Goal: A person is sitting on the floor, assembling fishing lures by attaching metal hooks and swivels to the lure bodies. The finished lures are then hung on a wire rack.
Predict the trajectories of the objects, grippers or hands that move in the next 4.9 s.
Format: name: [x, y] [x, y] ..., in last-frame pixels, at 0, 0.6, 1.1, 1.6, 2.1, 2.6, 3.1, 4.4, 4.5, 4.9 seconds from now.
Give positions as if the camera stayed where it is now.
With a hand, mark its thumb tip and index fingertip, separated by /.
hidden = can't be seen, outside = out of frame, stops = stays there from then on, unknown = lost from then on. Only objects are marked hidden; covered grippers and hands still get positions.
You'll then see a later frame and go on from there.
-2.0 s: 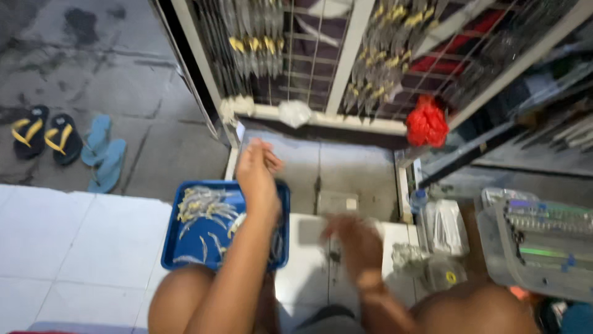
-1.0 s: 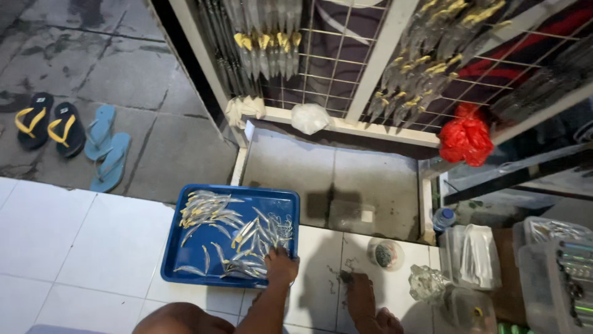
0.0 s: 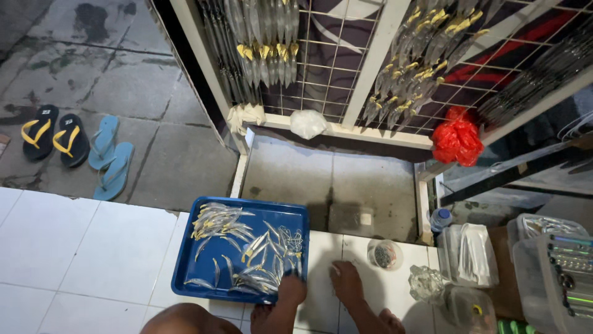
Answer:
clear lure with yellow tail: hidden hidden hidden hidden hidden [230, 258] [175, 196] [278, 227] [276, 225] [274, 220]
left hand: [304, 282]/[297, 280] [245, 174]/[243, 182] [228, 274]/[220, 268] [233, 258]/[232, 262] [244, 267]/[237, 260] [232, 259]/[234, 254] [167, 191]/[192, 199] [274, 216]/[290, 215] [271, 216]/[288, 215] [267, 210]/[284, 209]
right hand: [331, 267]/[332, 262] [307, 237]/[306, 241] [315, 241]/[318, 245] [348, 292]/[354, 279] [351, 284]/[350, 279] [351, 282]/[349, 278] [351, 274]/[352, 277] [313, 312]/[314, 317] [285, 333]/outside [350, 313]/[334, 302]

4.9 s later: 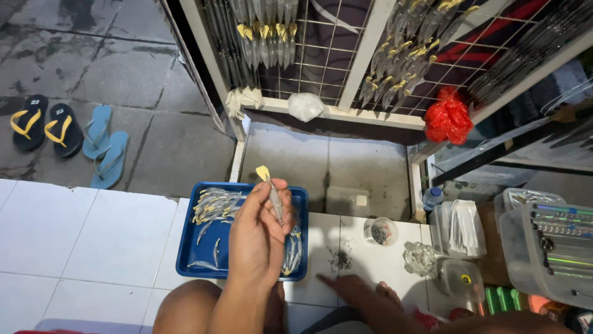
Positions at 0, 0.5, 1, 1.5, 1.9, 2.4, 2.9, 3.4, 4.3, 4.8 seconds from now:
clear lure with yellow tail: [273, 195] [339, 198] [375, 219] [365, 210] [402, 190] [485, 182] [457, 177] [432, 177] [390, 184] [355, 181]
clear lure with yellow tail: hidden hidden hidden hidden hidden hidden hidden [331, 144] [371, 141] [345, 114]
left hand: [267, 185]/[283, 184] [337, 202]/[349, 201] [370, 217]/[373, 222] [364, 208]/[366, 211] [345, 179]/[348, 179] [301, 237]/[289, 239] [302, 251]/[293, 253] [350, 165]/[327, 148] [382, 144]/[370, 126] [353, 129]/[359, 109]
right hand: [345, 289]/[330, 280] [362, 195]/[368, 175] [378, 215]/[383, 214] [376, 210]/[375, 204] [411, 188]/[411, 187] [515, 176]/[513, 172] [474, 171]/[473, 165] [443, 168]/[439, 162] [397, 168]/[399, 160] [349, 244]/[348, 239]

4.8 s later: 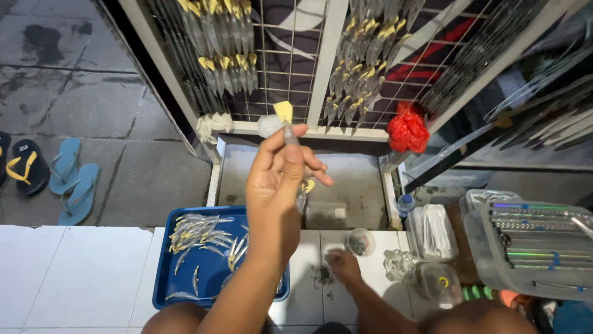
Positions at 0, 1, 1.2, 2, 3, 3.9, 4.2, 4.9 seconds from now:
clear lure with yellow tail: [305, 195] hidden hidden hidden [372, 215] [378, 212] [364, 219] [335, 227]
clear lure with yellow tail: [290, 135] [306, 157] [325, 170] [336, 190] [399, 186] [387, 184] [371, 189] [345, 205]
clear lure with yellow tail: hidden hidden hidden hidden hidden [272, 225] [300, 148] [321, 166]
left hand: [295, 148]/[305, 130] [310, 158]/[308, 165] [326, 170]/[327, 168] [340, 191]/[339, 192] [265, 258]/[270, 258] [265, 222]/[269, 222] [297, 148]/[295, 137] [306, 162]/[315, 150]
right hand: [330, 257]/[328, 252] [340, 210]/[348, 208] [359, 165]/[359, 157] [347, 188]/[342, 190] [416, 176]/[425, 164] [396, 173]/[399, 160] [380, 177]/[382, 163] [355, 191]/[364, 182]

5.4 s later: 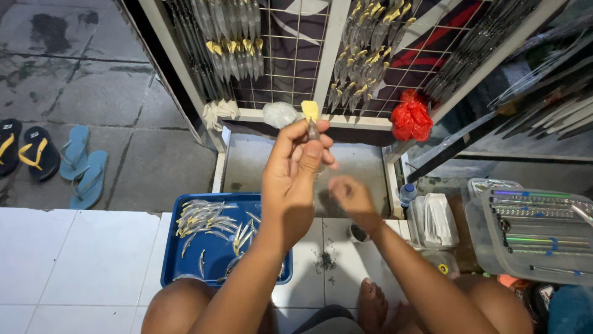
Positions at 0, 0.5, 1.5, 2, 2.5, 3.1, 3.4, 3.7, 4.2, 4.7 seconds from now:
clear lure with yellow tail: hidden hidden hidden hidden hidden hidden [343, 184] [352, 186] [350, 184] [343, 208]
clear lure with yellow tail: hidden hidden hidden hidden hidden hidden [361, 167] [376, 169] [370, 171] [351, 193]
clear lure with yellow tail: [312, 125] [289, 114] [290, 115] [321, 133] [344, 167] [349, 152] [370, 151] [386, 153] [379, 158] [360, 173]
left hand: [316, 140]/[323, 122] [291, 133]/[301, 119] [294, 131]/[302, 119] [319, 140]/[330, 140] [358, 165]/[358, 175] [346, 152]/[346, 142] [272, 190]/[275, 192] [275, 253]/[264, 251] [270, 242]/[261, 239] [334, 111]/[299, 64]
right hand: [333, 183]/[330, 189] [338, 248]/[335, 248] [327, 251]/[331, 251] [348, 140]/[348, 133] [371, 161]/[370, 154] [366, 152]/[368, 148] [376, 152]/[378, 147] [394, 153]/[395, 147] [385, 154]/[386, 149] [370, 157]/[372, 152]

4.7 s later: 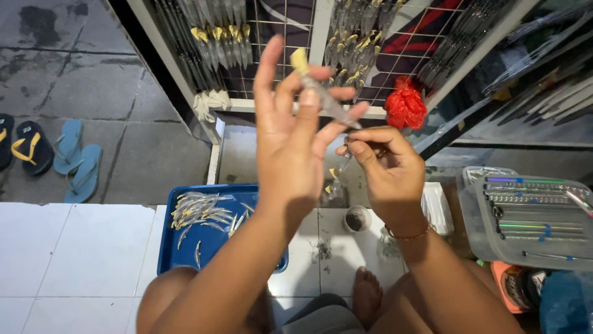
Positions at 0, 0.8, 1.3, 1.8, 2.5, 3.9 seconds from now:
clear lure with yellow tail: [345, 160] [329, 167] [330, 170] [303, 156] hidden hidden
clear lure with yellow tail: [324, 94] [298, 119] [301, 119] [284, 106] [250, 88] [319, 114]
left hand: [310, 94]/[276, 47] [280, 115]/[264, 75] [280, 113]/[269, 78] [283, 115]/[267, 72] [246, 106]/[238, 67] [311, 125]/[316, 118]
right hand: [354, 143]/[356, 138] [344, 148]/[349, 141] [347, 149]/[349, 143] [345, 146]/[345, 141] [315, 259]/[317, 267] [333, 116]/[331, 110]

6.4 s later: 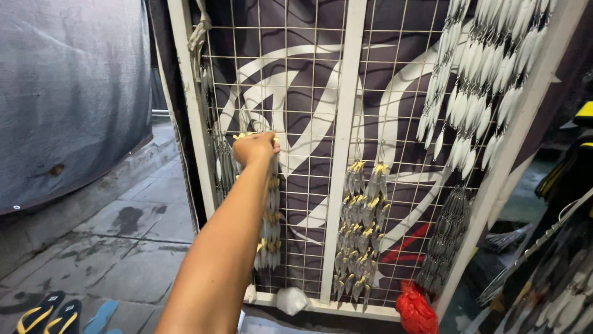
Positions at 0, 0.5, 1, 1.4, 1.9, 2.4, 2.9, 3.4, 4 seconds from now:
clear lure with yellow tail: hidden hidden hidden hidden hidden outside [294, 327] [285, 327] outside
left hand: [275, 135]/[273, 136] [267, 144]/[264, 144] [268, 190]/[268, 189] outside outside outside [278, 326]/[282, 322] outside outside

